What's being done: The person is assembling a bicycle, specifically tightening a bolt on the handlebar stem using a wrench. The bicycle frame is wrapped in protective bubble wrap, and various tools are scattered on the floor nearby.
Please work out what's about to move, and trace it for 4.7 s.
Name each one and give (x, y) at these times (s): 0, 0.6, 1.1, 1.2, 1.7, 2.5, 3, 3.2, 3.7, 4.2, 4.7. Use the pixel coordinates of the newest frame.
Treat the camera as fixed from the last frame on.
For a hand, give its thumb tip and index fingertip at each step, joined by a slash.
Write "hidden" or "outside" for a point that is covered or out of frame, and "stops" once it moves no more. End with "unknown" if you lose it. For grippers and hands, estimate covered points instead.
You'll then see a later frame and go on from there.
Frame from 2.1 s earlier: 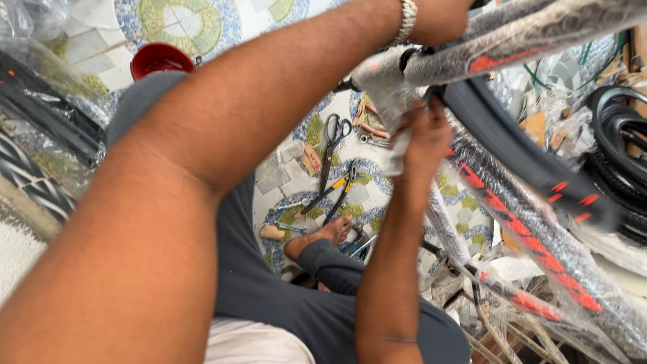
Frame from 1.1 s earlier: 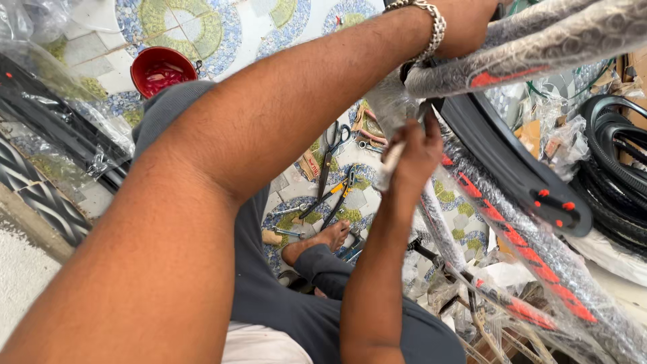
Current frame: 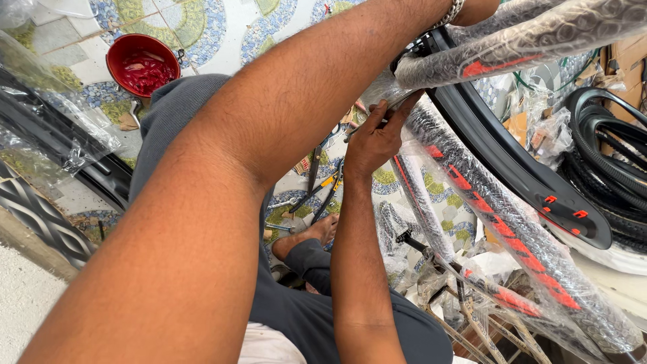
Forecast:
silver wrench: (384, 114) (395, 142) (395, 145) (442, 135) (387, 116) (392, 120) (402, 146) (396, 124) (428, 140) (381, 124) (395, 122)
black mudguard with red marks: (492, 144) (505, 142) (495, 152) (528, 122) (503, 148) (500, 152) (511, 140) (505, 155) (525, 123) (491, 154) (486, 144)
bubble-wrapped bicycle fork: (526, 42) (528, 42) (522, 44) (522, 38) (522, 45) (527, 49) (525, 35) (527, 45) (530, 30) (530, 43) (536, 35)
left hand: (467, 29)/(458, 26) (455, 24)/(449, 18) (466, 19)/(468, 12) (456, 21)/(472, 6) (471, 26)/(478, 19) (457, 18)/(455, 12) (466, 12)/outside (476, 8)/(472, 6) (450, 20)/outside (478, 15)/(475, 7) (459, 13)/outside
right hand: (384, 103)/(422, 91) (406, 118)/(435, 99) (409, 111)/(424, 96) (441, 108)/(431, 103) (387, 108)/(431, 91) (386, 114)/(428, 97) (412, 125)/(440, 103) (387, 122)/(430, 100) (431, 114)/(432, 103) (381, 119)/(423, 102) (388, 123)/(429, 102)

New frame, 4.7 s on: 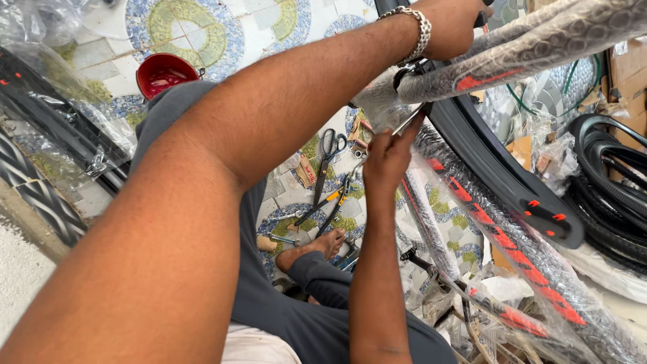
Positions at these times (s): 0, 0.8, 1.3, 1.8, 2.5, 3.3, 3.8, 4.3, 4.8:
silver wrench: (394, 133) (394, 134) (406, 158) (398, 161) (392, 154) (428, 161) (438, 163) (428, 172) (384, 130)
black mudguard with red marks: (483, 154) (479, 161) (502, 155) (488, 160) (478, 159) (506, 146) (503, 154) (510, 141) (478, 154)
bubble-wrapped bicycle fork: (524, 53) (523, 60) (519, 56) (515, 57) (512, 62) (517, 57) (515, 63) (526, 59) (531, 55)
left hand: (451, 34)/(480, 16) (460, 35)/(478, 25) (442, 44)/(486, 21) (445, 46)/(477, 28) (453, 45)/(492, 22) (439, 50)/(489, 24) (440, 50)/(505, 22) (440, 59)/(504, 25) (424, 45)/(494, 18)
right hand: (388, 134)/(425, 114) (387, 132)/(427, 114) (408, 141)/(433, 117) (405, 127)/(421, 112) (394, 133)/(415, 115) (417, 126)/(426, 117) (441, 132)/(429, 116) (438, 140)/(438, 122) (376, 126)/(416, 113)

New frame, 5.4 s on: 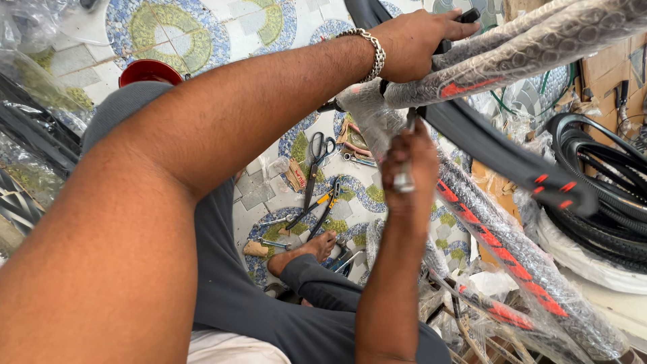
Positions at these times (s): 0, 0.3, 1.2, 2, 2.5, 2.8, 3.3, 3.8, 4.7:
silver wrench: (405, 164) (375, 148) (371, 145) (375, 147) (395, 167) (382, 145) (377, 147) (370, 142) (374, 156)
black mudguard with red marks: (485, 144) (465, 159) (458, 162) (463, 160) (484, 148) (471, 165) (466, 165) (461, 159) (463, 155)
bubble-wrapped bicycle fork: (516, 57) (513, 66) (522, 56) (519, 64) (498, 64) (501, 72) (523, 69) (518, 66) (517, 77)
left hand: (414, 57)/(477, 26) (414, 61)/(471, 34) (413, 55)/(472, 30) (411, 59)/(472, 35) (426, 73)/(472, 38) (425, 76)/(478, 36) (413, 77)/(469, 36) (399, 70)/(470, 42) (406, 81)/(477, 47)
right hand: (399, 137)/(416, 119) (370, 146)/(407, 128) (361, 144)/(403, 127) (367, 143)/(407, 126) (401, 146)/(413, 124) (371, 146)/(407, 127) (370, 144)/(407, 131) (364, 138)/(403, 122) (388, 142)/(397, 131)

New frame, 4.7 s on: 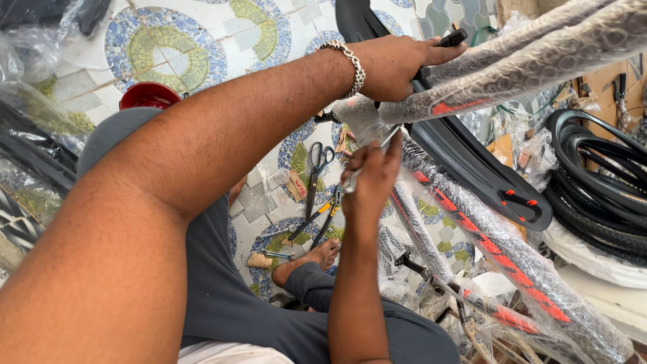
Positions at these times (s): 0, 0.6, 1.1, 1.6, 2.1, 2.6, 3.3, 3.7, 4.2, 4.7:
silver wrench: (369, 162) (367, 160) (365, 147) (366, 146) (389, 168) (383, 171) (369, 155) (361, 151) (370, 154) (370, 158)
bubble-wrapped bicycle fork: (511, 75) (513, 73) (524, 69) (502, 59) (501, 56) (539, 62) (526, 62) (519, 63) (528, 64) (526, 56)
left hand: (398, 84)/(468, 47) (400, 78)/(464, 41) (408, 70)/(454, 40) (408, 62)/(450, 37) (407, 63)/(449, 37) (408, 89)/(471, 40) (404, 89)/(470, 45) (405, 93)/(460, 51) (411, 98)/(465, 46) (406, 92)/(470, 45)
right hand: (382, 147)/(391, 136) (370, 149)/(394, 129) (356, 144)/(396, 131) (355, 144)/(397, 129) (382, 143)/(388, 127) (392, 143)/(399, 131) (360, 154)/(400, 134) (354, 146)/(394, 132) (361, 152)/(399, 135) (370, 148)/(394, 129)

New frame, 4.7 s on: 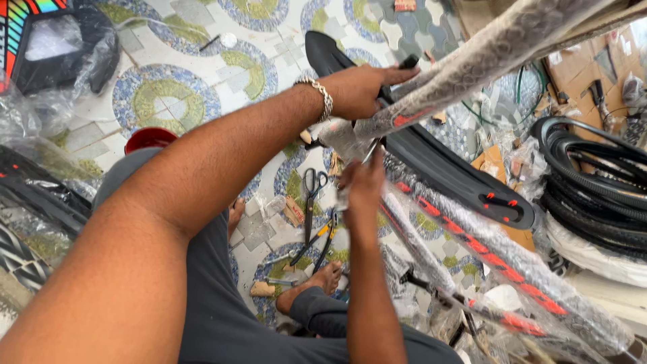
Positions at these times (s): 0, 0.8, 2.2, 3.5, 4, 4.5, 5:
silver wrench: (359, 170) (348, 169) (349, 170) (365, 188) (354, 164) (366, 178) (354, 168)
bubble-wrapped bicycle fork: (475, 66) (485, 69) (486, 69) (482, 72) (486, 68) (481, 55) (490, 69)
right hand: (358, 160)/(378, 142) (346, 163)/(376, 147) (342, 167)/(377, 148) (369, 157)/(374, 151) (344, 165)/(378, 147) (368, 156)/(376, 138) (347, 165)/(377, 146)

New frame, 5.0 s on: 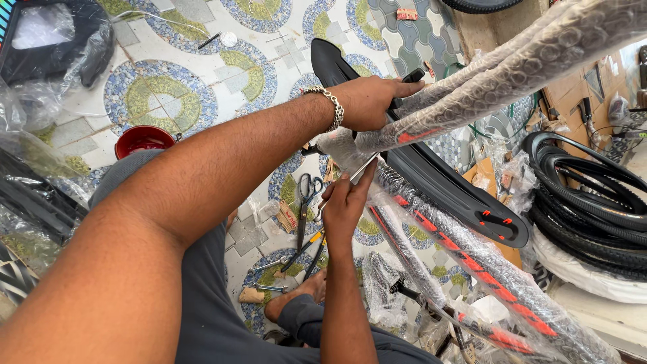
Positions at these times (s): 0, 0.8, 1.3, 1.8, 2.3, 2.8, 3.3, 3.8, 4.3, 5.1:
silver wrench: (352, 178) (371, 191) (378, 188) (351, 175) (346, 177) (365, 184) (352, 187) (369, 193) (347, 184) (353, 181)
bubble-wrapped bicycle fork: (490, 91) (485, 81) (492, 93) (488, 89) (483, 85) (474, 80) (482, 85) (479, 92) (475, 92) (480, 89)
left hand: (379, 117)/(423, 82) (381, 117)/(422, 79) (381, 125)/(434, 85) (372, 119)/(425, 86) (383, 104)/(415, 83) (377, 115)/(422, 80) (378, 113)/(424, 84) (375, 117)/(415, 86) (363, 122)/(415, 91) (364, 116)/(415, 87)
right hand: (345, 175)/(375, 158) (371, 169)/(372, 149) (387, 164)/(385, 170) (342, 173)/(378, 158) (342, 170)/(375, 158) (364, 163)/(371, 152) (359, 167)/(369, 146) (372, 165)/(372, 155) (354, 164)/(369, 146) (345, 177)/(379, 162)

